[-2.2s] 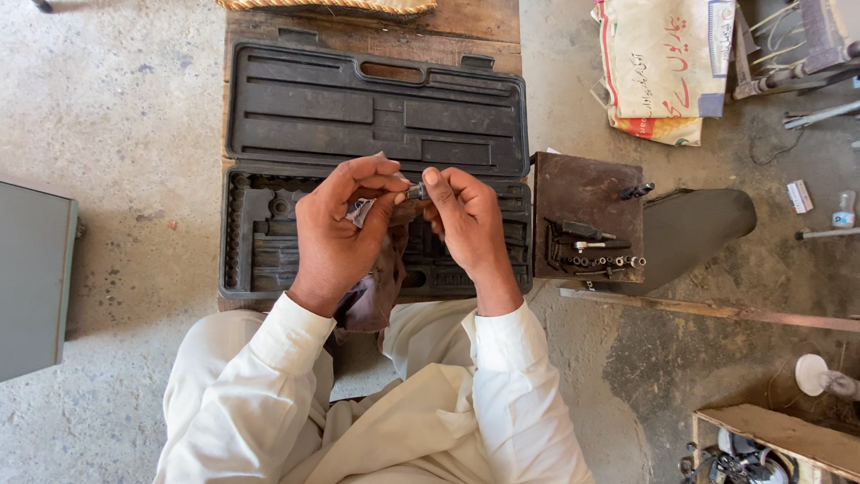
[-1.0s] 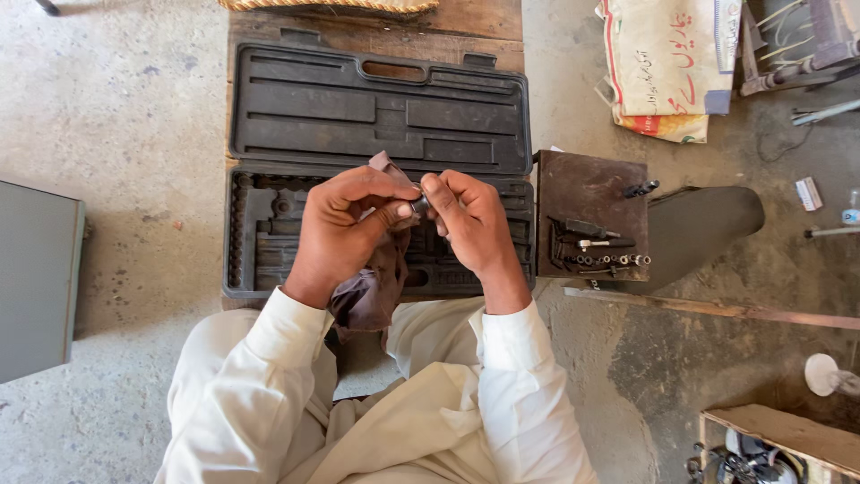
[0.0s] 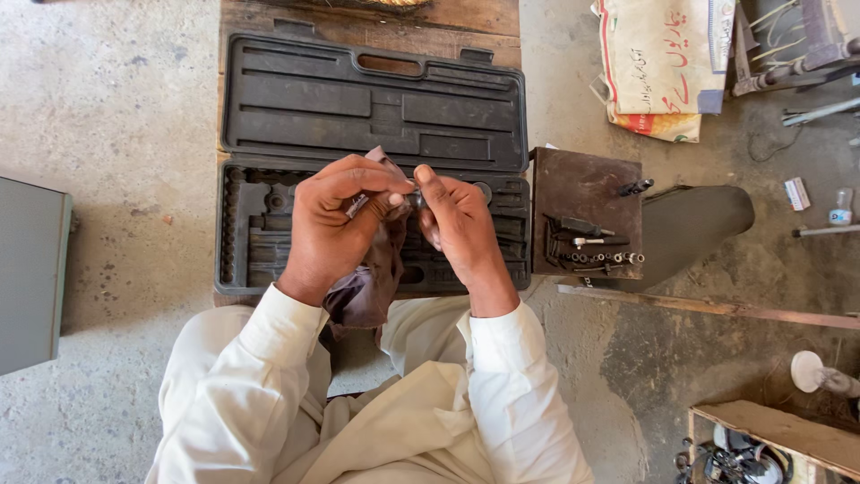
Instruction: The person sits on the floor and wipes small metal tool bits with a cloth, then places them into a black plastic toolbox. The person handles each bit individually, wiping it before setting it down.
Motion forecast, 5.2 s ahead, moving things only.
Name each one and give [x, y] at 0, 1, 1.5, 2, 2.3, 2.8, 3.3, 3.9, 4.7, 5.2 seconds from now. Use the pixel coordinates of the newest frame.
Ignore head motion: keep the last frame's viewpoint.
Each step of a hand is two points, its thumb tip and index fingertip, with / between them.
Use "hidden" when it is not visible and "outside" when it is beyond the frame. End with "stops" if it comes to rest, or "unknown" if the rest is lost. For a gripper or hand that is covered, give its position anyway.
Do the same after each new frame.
brown cloth rag: [374, 266] [372, 269] [370, 242] [374, 235] [378, 240] [381, 268] [381, 277] [380, 242] [378, 281] [371, 267]
dark steel socket: [417, 199] [420, 206] [417, 168] [437, 162] [424, 171] [412, 178] [398, 188] [411, 178] [393, 180] [383, 181]
left hand: [397, 198]/[406, 189] [401, 200]/[412, 188] [359, 162]/[343, 122] [366, 169]/[356, 139] [368, 173]/[367, 155] [397, 183]/[403, 161] [382, 177]/[383, 184] [339, 151]/[353, 163] [380, 162]/[379, 170] [368, 156]/[367, 174]
right hand: [430, 175]/[423, 217] [432, 168]/[427, 216] [437, 169]/[423, 181] [429, 177]/[443, 149] [416, 184]/[425, 156] [411, 195]/[417, 168] [399, 194]/[400, 178] [405, 185]/[405, 154] [395, 187]/[399, 181] [377, 196]/[396, 168]

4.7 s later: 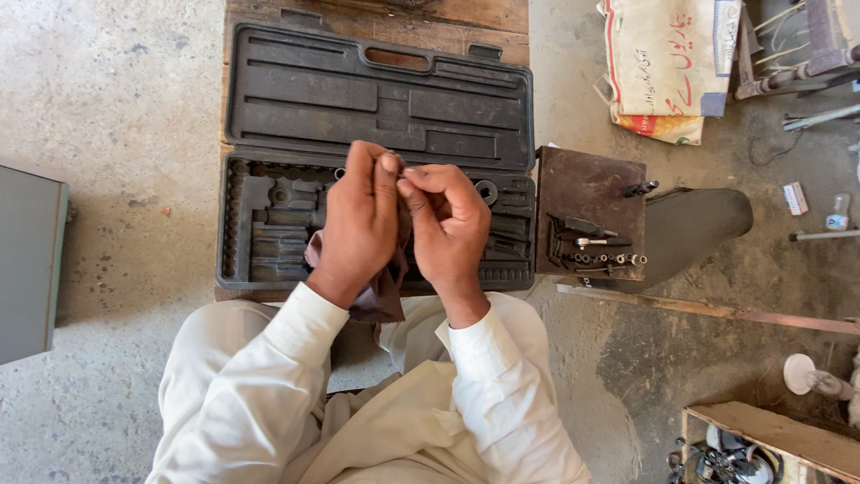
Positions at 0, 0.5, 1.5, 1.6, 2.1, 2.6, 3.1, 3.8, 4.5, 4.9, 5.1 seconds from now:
brown cloth rag: [383, 278] [376, 264] [373, 258] [375, 244] [387, 249] [252, 215] [255, 214] [255, 218] [431, 246] [457, 234] [459, 230]
dark steel socket: [400, 176] [391, 178] [384, 186] [410, 166] [422, 156] [326, 169] [312, 177] [317, 183] stops
left hand: [388, 157]/[386, 166] [375, 151]/[373, 170] [363, 143]/[371, 163] [359, 147]/[359, 158] [375, 237]/[364, 225] [216, 172]/[200, 174] [214, 176]/[202, 174] [219, 176]/[204, 165] [437, 246]/[441, 226] [461, 232]/[456, 216] [466, 229]/[457, 216]
right hand: [402, 183]/[406, 178] [385, 192]/[406, 164] [396, 192]/[397, 171] [414, 178]/[417, 156] [425, 166]/[430, 146] [330, 175]/[328, 158] [317, 183]/[305, 166] [314, 171]/[305, 155] [609, 229]/[613, 223] [626, 248]/[631, 241] [634, 245]/[640, 238]

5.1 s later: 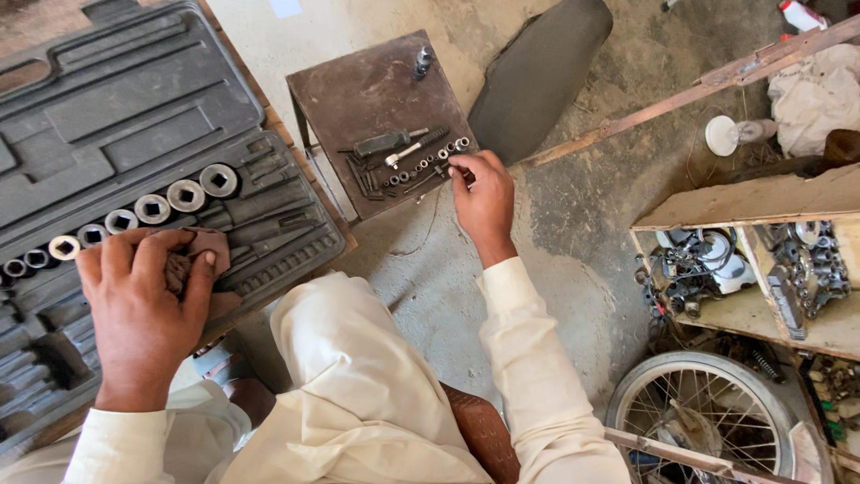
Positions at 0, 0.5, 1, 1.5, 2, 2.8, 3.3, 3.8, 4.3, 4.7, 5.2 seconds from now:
brown cloth rag: [198, 261] [193, 250] [176, 246] [94, 278] [51, 297] outside outside outside [22, 299] outside outside
shiny chrome socket: [464, 142] [471, 153] [478, 159] [305, 215] [95, 232] [29, 230] [27, 228] [22, 231] [17, 234] [13, 237] [56, 206]
left hand: [208, 254]/[183, 246] [208, 249]/[181, 236] [162, 259]/[113, 202] [11, 268]/outside outside outside outside outside outside outside outside
right hand: [452, 169]/[454, 160] [477, 165]/[480, 146] [476, 163]/[478, 146] [322, 218]/[303, 191] [90, 242]/[75, 215] [15, 252]/outside [12, 246]/[0, 216] [6, 242]/[1, 212] outside outside [35, 210]/[29, 190]

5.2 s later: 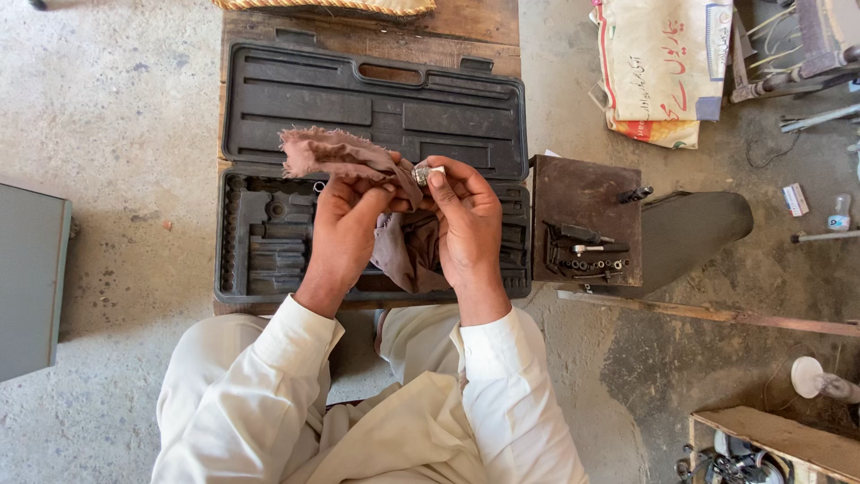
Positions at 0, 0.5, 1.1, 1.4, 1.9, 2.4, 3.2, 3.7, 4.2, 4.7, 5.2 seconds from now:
brown cloth rag: [380, 181] [356, 196] [390, 217] [354, 194] [362, 197] [367, 202] [390, 213] [397, 214] [410, 231] stops
shiny chrome socket: [427, 175] [415, 181] [440, 194] [420, 188] [421, 189] [416, 188] [424, 180] [426, 176] [425, 171] [419, 173] [413, 179]
left hand: [383, 183]/[389, 160] [395, 186]/[388, 161] [403, 203]/[409, 170] [385, 190]/[384, 161] [392, 203]/[379, 163] [400, 200]/[389, 165] [392, 199]/[407, 184] [352, 171]/[353, 162] [388, 197]/[402, 195] [377, 178]/[397, 176] [391, 177]/[392, 169]
right hand: [434, 175]/[430, 161] [410, 191]/[412, 160] [453, 165]/[438, 182] [441, 182]/[423, 168] [429, 202]/[434, 159] [418, 199]/[425, 166] [425, 190]/[432, 167] [427, 188]/[436, 166] [435, 178]/[445, 163] [431, 182]/[436, 169] [424, 185]/[428, 173]

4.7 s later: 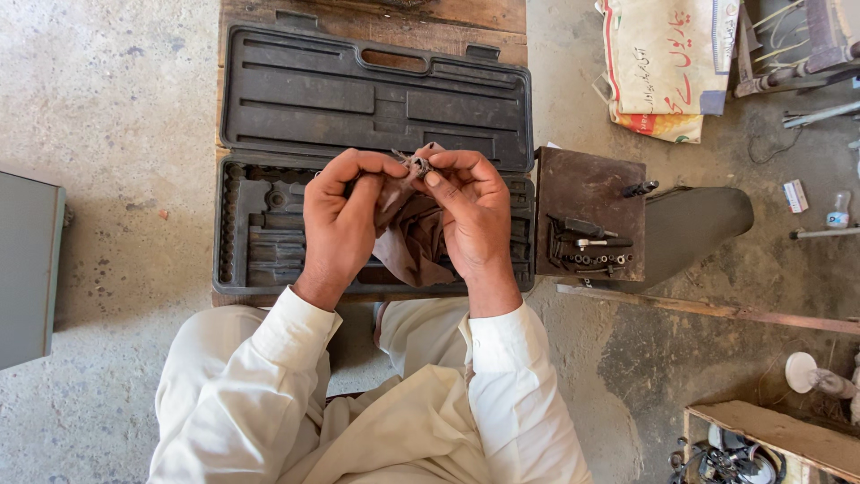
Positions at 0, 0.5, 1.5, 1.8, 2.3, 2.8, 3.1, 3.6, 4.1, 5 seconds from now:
brown cloth rag: [408, 226] [407, 227] [405, 229] [400, 232] [399, 225] [396, 225] [401, 225] [390, 229] [383, 222] [391, 229]
shiny chrome socket: [419, 165] [413, 172] [417, 175] [407, 178] [403, 176] [396, 176] [400, 184] [391, 172] [393, 169] [402, 188]
left hand: [376, 170]/[397, 169] [391, 170]/[392, 161] [392, 179]/[386, 138] [389, 181]/[387, 165] [383, 180]/[380, 162] [361, 186]/[369, 156] [365, 193]/[374, 169] [369, 181]/[376, 163] [374, 167]/[372, 155] [391, 198]/[393, 170]
right hand: [432, 175]/[437, 161] [425, 179]/[429, 166] [413, 185]/[419, 171] [407, 187]/[411, 176] [400, 188]/[404, 170] [395, 189]/[397, 163] [405, 192]/[407, 177] [397, 180]/[401, 169] [391, 183]/[396, 163] [433, 165]/[412, 217]

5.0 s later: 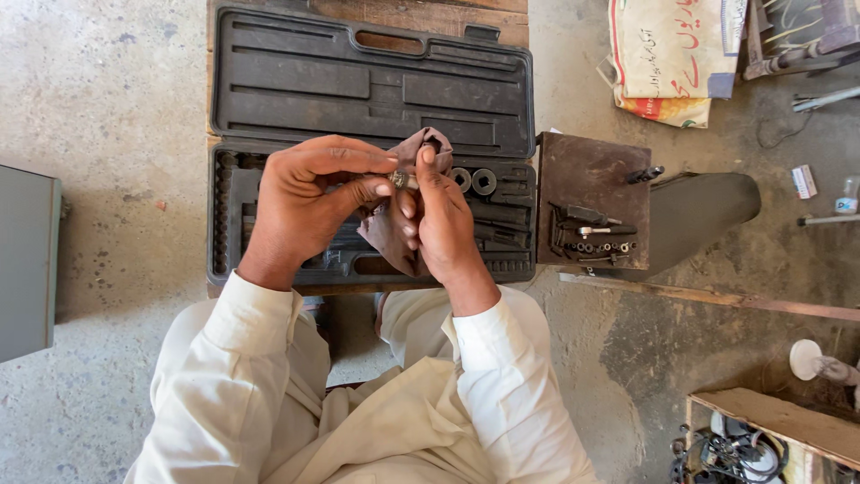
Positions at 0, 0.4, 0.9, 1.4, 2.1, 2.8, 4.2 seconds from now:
shiny chrome socket: [402, 179] [392, 166] [395, 166] [413, 184] [398, 165] [392, 161] [412, 172]
left hand: [389, 189]/[392, 161] [379, 173]/[378, 146] [370, 167]/[373, 153] [392, 181]/[397, 161] [382, 166]/[384, 150] [380, 160]/[383, 149] [398, 171]/[398, 161]
right hand: [434, 155]/[412, 209] [399, 178]/[406, 155] [409, 171]/[408, 158] [438, 155]/[418, 197] [411, 167]/[405, 154] [405, 178]/[405, 149] [428, 155]/[423, 173]

